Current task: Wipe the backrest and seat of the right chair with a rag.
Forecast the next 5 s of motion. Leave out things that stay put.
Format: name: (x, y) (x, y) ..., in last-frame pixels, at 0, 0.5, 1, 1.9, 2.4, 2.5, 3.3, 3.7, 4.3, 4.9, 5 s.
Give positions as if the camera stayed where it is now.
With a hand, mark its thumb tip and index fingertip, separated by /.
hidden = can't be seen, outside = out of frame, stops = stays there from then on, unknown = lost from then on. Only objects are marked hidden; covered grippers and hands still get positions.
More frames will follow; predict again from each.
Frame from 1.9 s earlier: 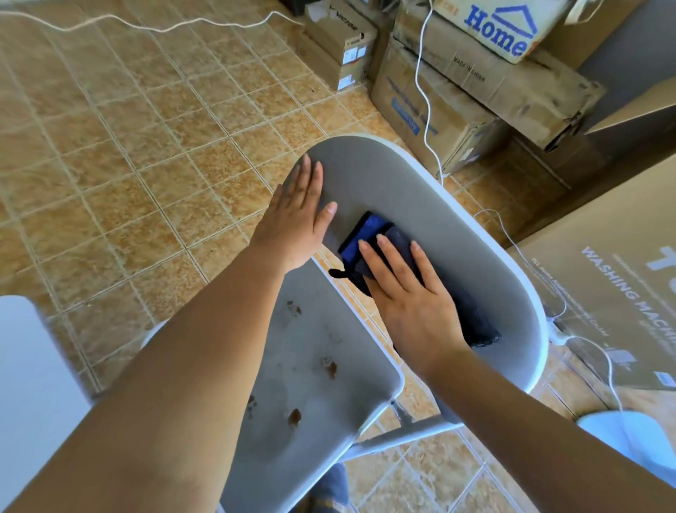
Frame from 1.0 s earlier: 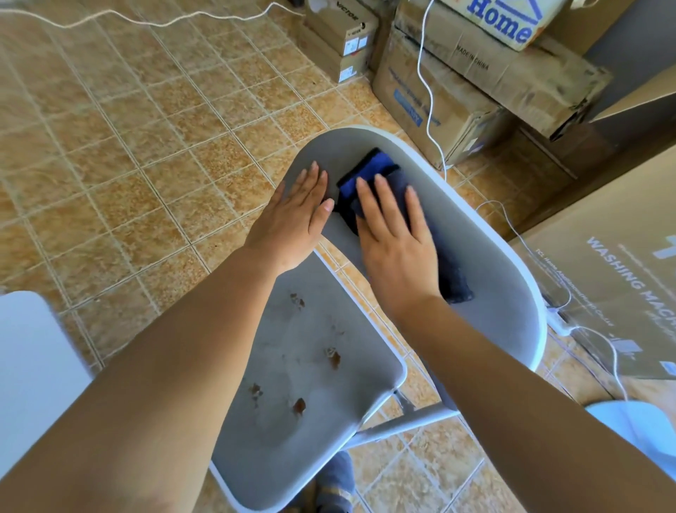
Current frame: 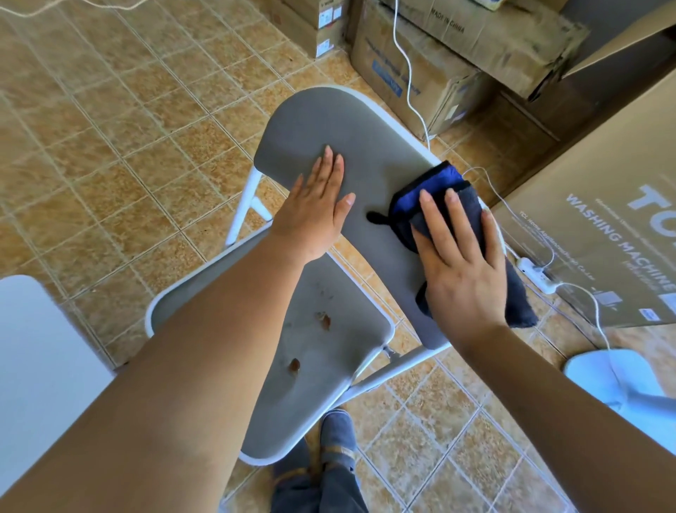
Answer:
dark gray and blue rag: (456, 243) (432, 233) (406, 217) (410, 232) (391, 220) (382, 228) (375, 248) (356, 345) (289, 385) (275, 369) (290, 379)
left hand: (345, 194)/(333, 156) (306, 172)/(291, 135) (302, 166)/(292, 136) (331, 191)/(318, 156) (319, 188)/(311, 153) (306, 179)/(294, 146) (275, 230)/(263, 201) (260, 370)/(235, 340) (256, 437)/(222, 412) (262, 429)/(226, 406) (261, 430)/(226, 406)
right hand: (439, 259)/(428, 216) (409, 249)/(402, 201) (388, 241)/(377, 196) (385, 260)/(371, 218) (369, 236)/(363, 195) (363, 252)/(350, 210) (352, 275)/(333, 238) (357, 357)/(334, 333) (291, 396)/(267, 381) (272, 378)/(258, 361) (287, 384)/(271, 372)

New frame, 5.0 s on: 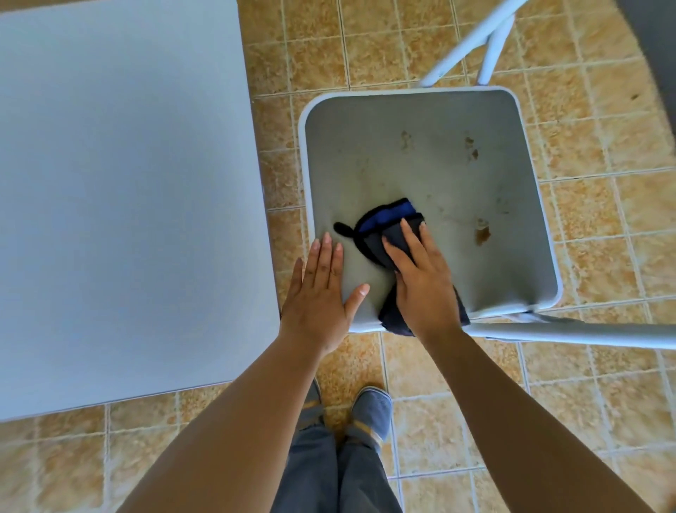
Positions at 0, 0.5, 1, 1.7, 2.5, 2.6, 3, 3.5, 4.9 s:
dark gray and blue rag: (408, 264) (400, 248) (368, 233) (428, 303) (437, 242) (421, 214) (445, 188) (436, 169) (401, 183)
left hand: (362, 285)/(334, 240) (362, 302)/(332, 257) (366, 311)/(333, 264) (368, 304)/(335, 258) (353, 214)/(323, 170) (358, 217)/(323, 171) (360, 219)/(323, 169) (358, 216)/(323, 167) (351, 203)/(321, 169)
right hand: (402, 267)/(392, 243) (398, 255)/(388, 229) (365, 242)/(346, 218) (429, 318)/(420, 281) (425, 246)/(423, 212) (413, 222)/(410, 187) (440, 197)/(440, 162) (431, 173)/(426, 140) (393, 202)/(385, 166)

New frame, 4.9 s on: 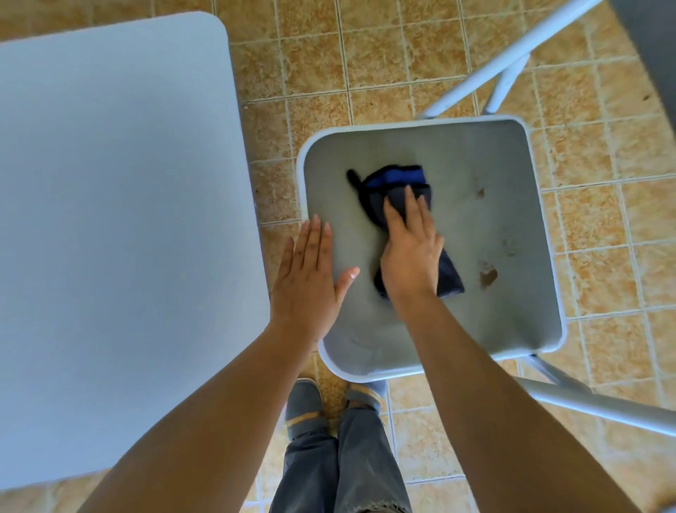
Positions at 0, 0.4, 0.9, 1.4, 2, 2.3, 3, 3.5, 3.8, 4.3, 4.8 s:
dark gray and blue rag: (404, 228) (425, 266) (499, 289) (514, 293) (510, 255) (460, 209) (457, 190) (469, 171) (461, 224) (412, 284) (391, 310)
left hand: (352, 260)/(320, 219) (361, 245)/(333, 202) (370, 245)/(343, 200) (407, 236)/(381, 187) (408, 234)/(381, 185) (390, 207)/(369, 165) (385, 195)/(356, 149) (385, 195)/(356, 149) (373, 194)/(353, 154) (357, 228)/(345, 194) (359, 230)/(345, 206)
right hand: (395, 247)/(387, 210) (414, 278)/(414, 238) (487, 293)/(501, 262) (506, 291)/(525, 262) (502, 256)/(515, 219) (454, 219)/(449, 178) (453, 210)/(444, 173) (463, 175)/(465, 135) (466, 238)/(459, 204) (404, 299)/(395, 264) (379, 326)/(381, 285)

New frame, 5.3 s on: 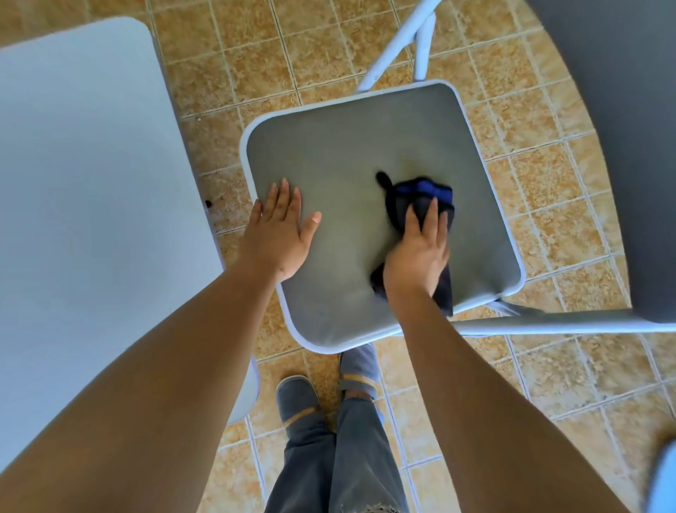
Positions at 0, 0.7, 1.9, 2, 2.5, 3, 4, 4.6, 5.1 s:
dark gray and blue rag: (417, 243) (435, 214) (459, 183) (432, 158) (466, 202) (455, 225) (448, 168) (442, 164) (371, 182)
left hand: (311, 214)/(293, 188) (348, 206)/(325, 165) (343, 201)/(323, 165) (342, 192)/(324, 158) (344, 177)/(322, 139) (345, 177)/(324, 141) (336, 174)/(320, 138) (327, 196)/(311, 161) (313, 210)/(289, 174)
right hand: (409, 250)/(410, 209) (426, 219)/(429, 182) (448, 188)/(450, 150) (427, 164)/(426, 125) (457, 205)/(463, 169) (454, 235)/(456, 196) (442, 177)/(446, 140) (439, 175)/(439, 138) (375, 196)/(360, 162)

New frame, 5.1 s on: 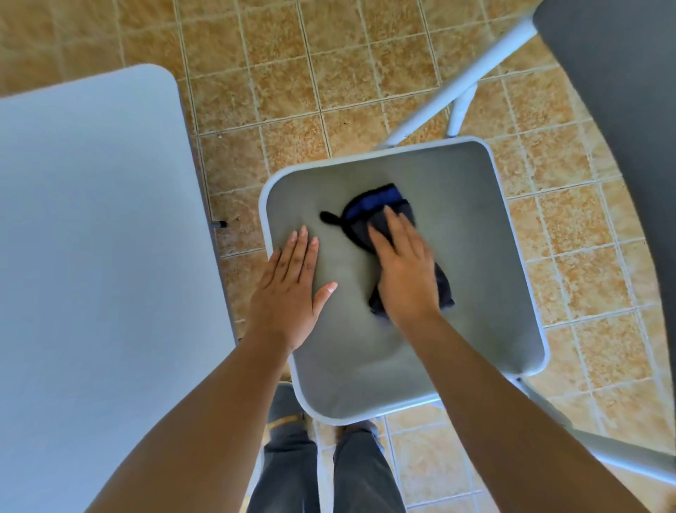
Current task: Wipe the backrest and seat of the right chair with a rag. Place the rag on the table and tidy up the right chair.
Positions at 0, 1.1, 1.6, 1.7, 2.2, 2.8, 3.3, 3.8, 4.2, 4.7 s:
dark gray and blue rag: (393, 246) (348, 299) (332, 342) (333, 368) (404, 341) (402, 330) (431, 260) (282, 352) (132, 445) (141, 444)
left hand: (331, 280)/(309, 236) (303, 244)/(289, 205) (304, 242)/(289, 206) (304, 243)/(290, 207) (343, 300)/(335, 255) (342, 301)/(335, 257) (342, 296)/(335, 252) (197, 387)/(176, 333) (52, 486)/(26, 433) (109, 465)/(92, 413)
right hand: (396, 262)/(383, 225) (338, 316)/(330, 274) (325, 363)/(319, 321) (327, 388)/(316, 348) (399, 356)/(402, 312) (401, 341)/(400, 301) (429, 273)/(426, 225) (278, 364)/(264, 314) (105, 454)/(112, 406) (180, 422)/(175, 375)

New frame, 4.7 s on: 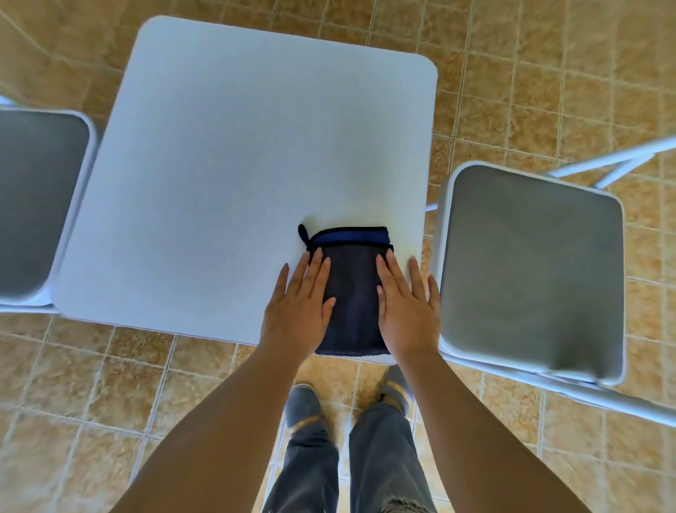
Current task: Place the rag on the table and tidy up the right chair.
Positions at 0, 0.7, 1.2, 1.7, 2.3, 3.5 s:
gray folding chair with white frame: (565, 273) (565, 273) (565, 273) (565, 273) (574, 265) (492, 226)
left hand: (330, 294)/(319, 259) (401, 321)/(378, 253) outside outside outside outside
right hand: (384, 287)/(385, 257) (492, 312)/(514, 262) outside outside outside outside

